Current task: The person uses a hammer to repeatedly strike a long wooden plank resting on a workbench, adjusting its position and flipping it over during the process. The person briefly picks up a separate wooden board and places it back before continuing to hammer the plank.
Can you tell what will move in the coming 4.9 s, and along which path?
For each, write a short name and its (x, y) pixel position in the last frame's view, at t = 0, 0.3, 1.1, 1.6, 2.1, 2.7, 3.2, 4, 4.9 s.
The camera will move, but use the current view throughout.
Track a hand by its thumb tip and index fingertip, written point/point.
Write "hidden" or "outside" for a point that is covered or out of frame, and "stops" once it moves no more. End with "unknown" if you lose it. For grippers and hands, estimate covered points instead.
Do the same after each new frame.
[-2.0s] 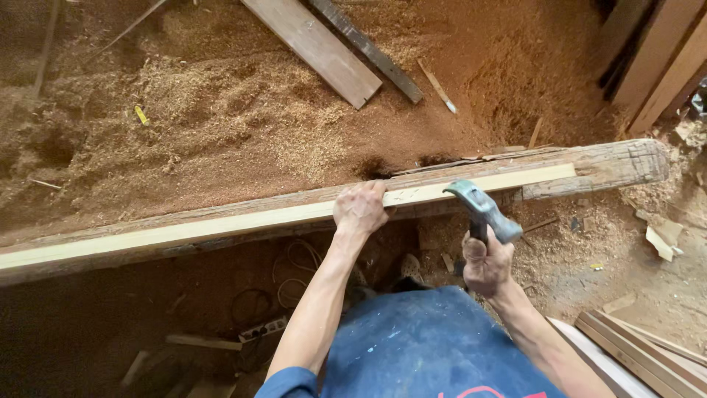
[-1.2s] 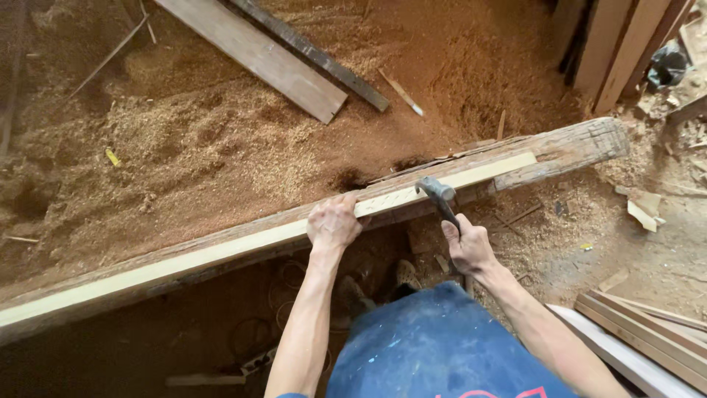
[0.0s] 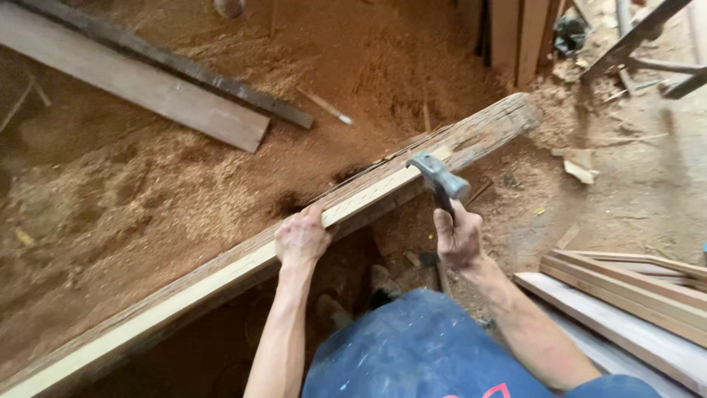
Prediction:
claw hammer: (445, 205) (455, 196) (448, 209) (398, 228) (334, 246) (274, 265) (270, 279) (184, 322) (160, 383)
long pale wooden plank: (149, 321) (150, 318) (142, 327) (101, 359) (58, 377) (33, 375) (34, 380) outside outside
left hand: (329, 226)/(316, 220) (336, 228)/(314, 220) (333, 220)/(328, 215) (301, 240)/(300, 230) (223, 268)/(221, 271) (207, 285)/(204, 280) (180, 298)/(179, 292) (146, 319)/(148, 321) (92, 363)/(92, 361)
right hand: (434, 215)/(434, 218) (447, 206)/(447, 214) (444, 221)/(443, 228) (392, 239)/(391, 229) (329, 265)/(334, 262) (279, 281)/(296, 283) (267, 304)/(273, 301) (186, 351)/(202, 330) outside/(164, 386)

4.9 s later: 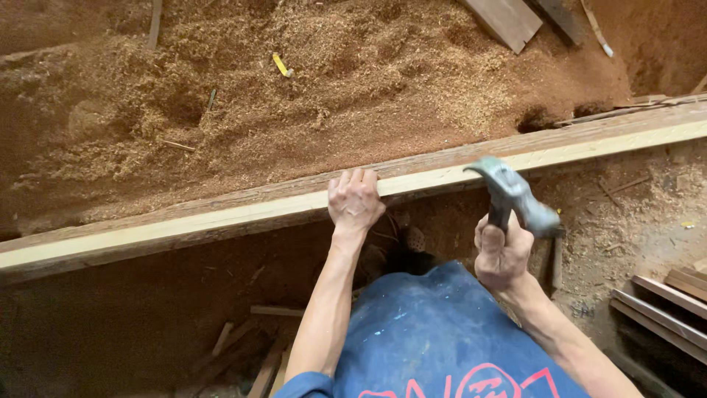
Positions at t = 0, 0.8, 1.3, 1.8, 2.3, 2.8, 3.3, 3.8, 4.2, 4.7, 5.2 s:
claw hammer: (499, 217) (437, 202) (355, 237) (288, 243) (242, 242) (189, 250) (150, 266) (102, 242) (118, 241) (73, 287) (82, 288)
long pale wooden plank: (309, 202) (295, 202) (247, 217) (232, 218) (211, 219) (170, 226) (161, 234) (145, 223) (157, 222) (87, 253) (65, 252)
left hand: (366, 189)/(372, 186) (356, 195)/(358, 187) (235, 220)/(236, 217) (223, 220)/(222, 218) (178, 225)/(176, 222) (98, 238)/(94, 236) (102, 241)/(98, 239) (92, 238)/(87, 237) (79, 238)/(81, 245) (6, 265)/(1, 264) (5, 268)/outside
right hand: (484, 225)/(480, 224) (445, 222)/(436, 226) (340, 251)/(347, 251) (283, 255)/(297, 249) (238, 251)/(254, 258) (181, 260)/(204, 270) (131, 280)/(157, 278) (104, 267)/(112, 255) (116, 264)/(137, 263) (58, 298)/(78, 299) (83, 288)/(83, 293)

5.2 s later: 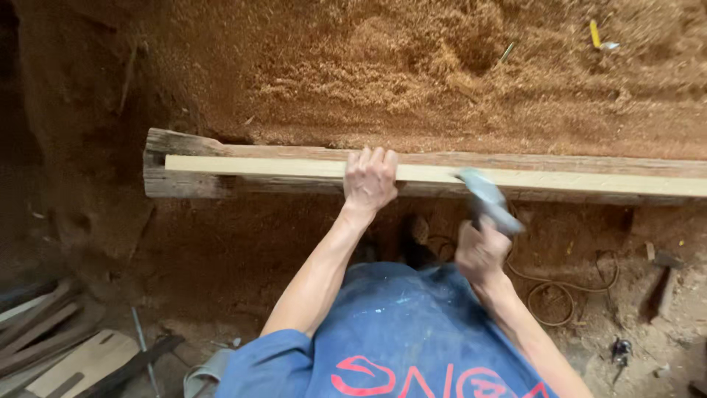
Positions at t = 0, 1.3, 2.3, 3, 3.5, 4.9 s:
claw hammer: (482, 217) (352, 191) (312, 178) (263, 166) (244, 170) (194, 153)
long pale wooden plank: (541, 180) (459, 183) (413, 186) (391, 195) (367, 192) (365, 179)
left hand: (384, 176)/(388, 173) (293, 174)/(295, 155) (228, 169)/(189, 140) (231, 170)/(158, 155) (232, 172)/(154, 161) (231, 169)/(167, 161)
right hand: (494, 217)/(477, 222) (348, 198)/(358, 202) (309, 191)/(322, 198) (258, 181)/(272, 184) (241, 183)/(255, 184) (195, 172)/(216, 178)

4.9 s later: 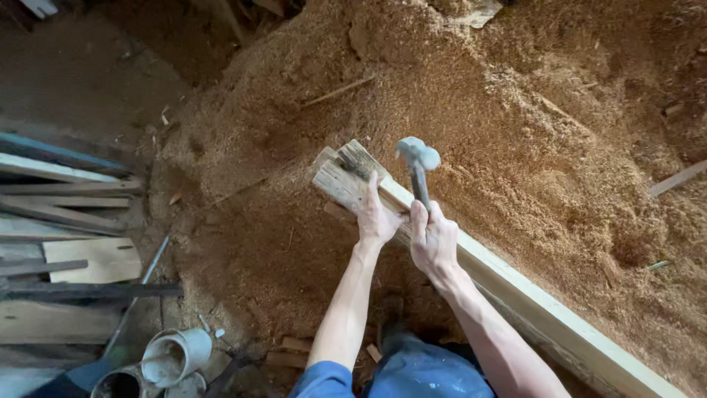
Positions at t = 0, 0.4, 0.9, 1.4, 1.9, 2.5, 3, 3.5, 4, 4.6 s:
claw hammer: (421, 191) (463, 238) (529, 333) (579, 391) outside outside outside outside outside outside
long pale wooden plank: (547, 311) (592, 338) outside outside outside outside outside outside outside outside
left hand: (410, 212)/(371, 171) (420, 219)/(385, 165) (473, 283)/(489, 240) (483, 300)/(519, 269) (575, 351)/(605, 332) (577, 333)/(582, 320) (576, 350)/(607, 341) outside outside outside
right hand: (414, 207)/(414, 218) (464, 252)/(460, 253) (530, 346)/(524, 356) outside outside outside outside outside outside outside

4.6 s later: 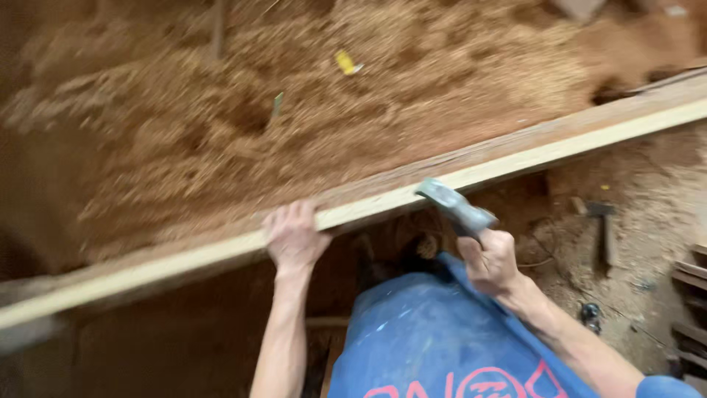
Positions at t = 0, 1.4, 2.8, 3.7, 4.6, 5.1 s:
claw hammer: (466, 226) (651, 182) outside outside (634, 92) outside
long pale wooden plank: (392, 200) (533, 168) (672, 178) (649, 189) (544, 106) outside
left hand: (316, 227)/(317, 207) (466, 203)/(449, 183) (563, 183)/(569, 171) (550, 189)/(558, 174) (475, 175)/(433, 167) (402, 34)/(360, 33)
right hand: (463, 243)/(458, 232) (596, 206)/(588, 222) outside outside (587, 132)/(587, 117) (501, 32)/(508, 21)

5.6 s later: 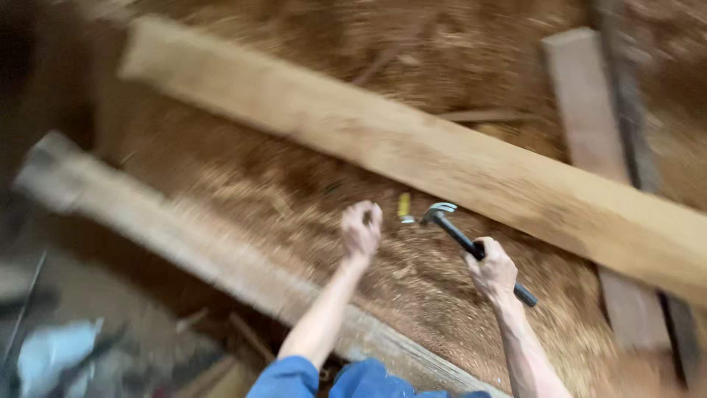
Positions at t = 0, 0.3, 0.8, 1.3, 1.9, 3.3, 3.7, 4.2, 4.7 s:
claw hammer: (473, 250) (441, 360) stops
long yellowish wooden board: hidden outside outside outside outside outside outside (367, 367) (329, 348)
left hand: (376, 208)/(370, 206) (367, 327)/(365, 328) outside outside outside outside/(237, 376) (252, 391)/(295, 337) (343, 351)/(315, 322) (383, 382)/(391, 368)
right hand: (462, 251)/(476, 242) (420, 275)/(427, 265) outside outside outside outside outside outside/(467, 395) (456, 286)/(477, 273)

